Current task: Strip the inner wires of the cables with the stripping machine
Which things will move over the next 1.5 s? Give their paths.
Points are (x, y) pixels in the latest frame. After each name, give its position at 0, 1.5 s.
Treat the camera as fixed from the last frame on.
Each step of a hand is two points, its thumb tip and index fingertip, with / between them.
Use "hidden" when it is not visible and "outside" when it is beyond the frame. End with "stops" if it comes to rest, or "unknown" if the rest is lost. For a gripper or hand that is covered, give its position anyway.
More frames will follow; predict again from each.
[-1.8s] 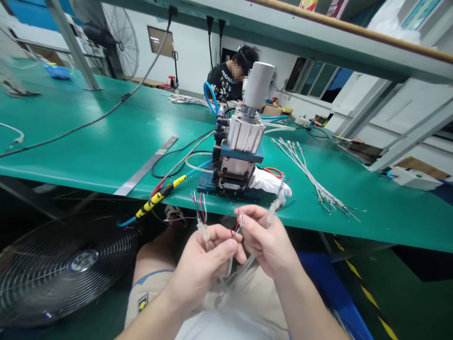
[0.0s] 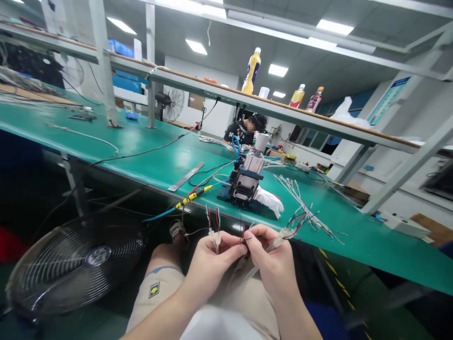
bundle of grey cables with coloured inner wires: (241, 267) (250, 251)
left hand: (251, 249)/(242, 248) (253, 237)/(246, 244)

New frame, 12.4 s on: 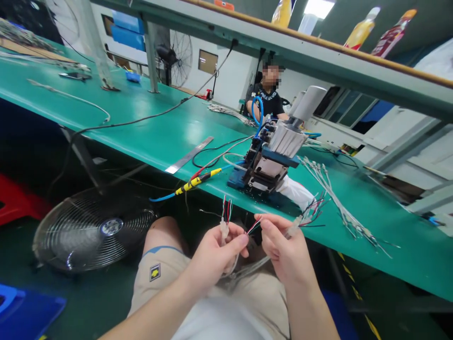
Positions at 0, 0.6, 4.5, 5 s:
bundle of grey cables with coloured inner wires: (246, 268) (249, 271) (255, 265) (260, 254)
left hand: (251, 232)/(244, 237) (252, 231)/(242, 235) (257, 244)/(255, 251) (257, 233)/(251, 255)
right hand: (261, 220)/(256, 220) (256, 229)/(255, 236) (264, 239)/(268, 247) (263, 213)/(269, 231)

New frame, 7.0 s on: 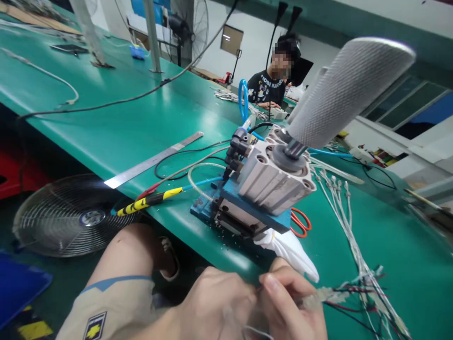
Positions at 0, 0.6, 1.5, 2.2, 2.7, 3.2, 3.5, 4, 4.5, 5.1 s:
bundle of grey cables with coloured inner wires: (273, 316) outside outside outside (214, 331) (215, 324) (214, 324) (214, 326) (212, 326) (207, 328)
left hand: (256, 311)/(254, 316) outside (212, 312)/outside (219, 330)/outside (223, 262)/(224, 289) (227, 239)/(228, 262) (223, 233)/(225, 254) (226, 236)/(225, 258) (225, 226)/(224, 248) (223, 228)/(222, 251)
right hand: (269, 278)/(268, 301) (260, 306)/(256, 327) (241, 289)/(223, 287) (234, 283)/(232, 301) (253, 273)/(244, 267) (256, 270)/(247, 266) (255, 272)/(245, 267) stops

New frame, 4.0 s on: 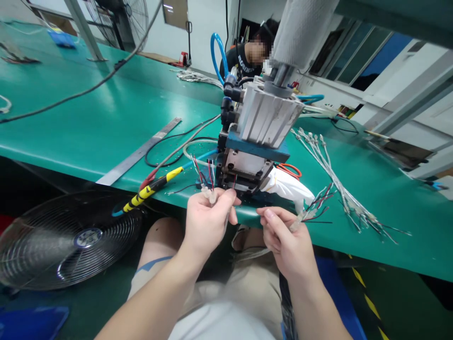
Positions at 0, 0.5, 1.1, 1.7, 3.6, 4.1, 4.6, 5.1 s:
bundle of grey cables with coloured inner wires: (246, 255) (245, 255) (241, 258) (241, 257) (239, 258) (235, 256) (231, 254) (247, 272)
left hand: (235, 191)/(240, 207) (232, 183)/(237, 199) (231, 185)/(236, 202) stops

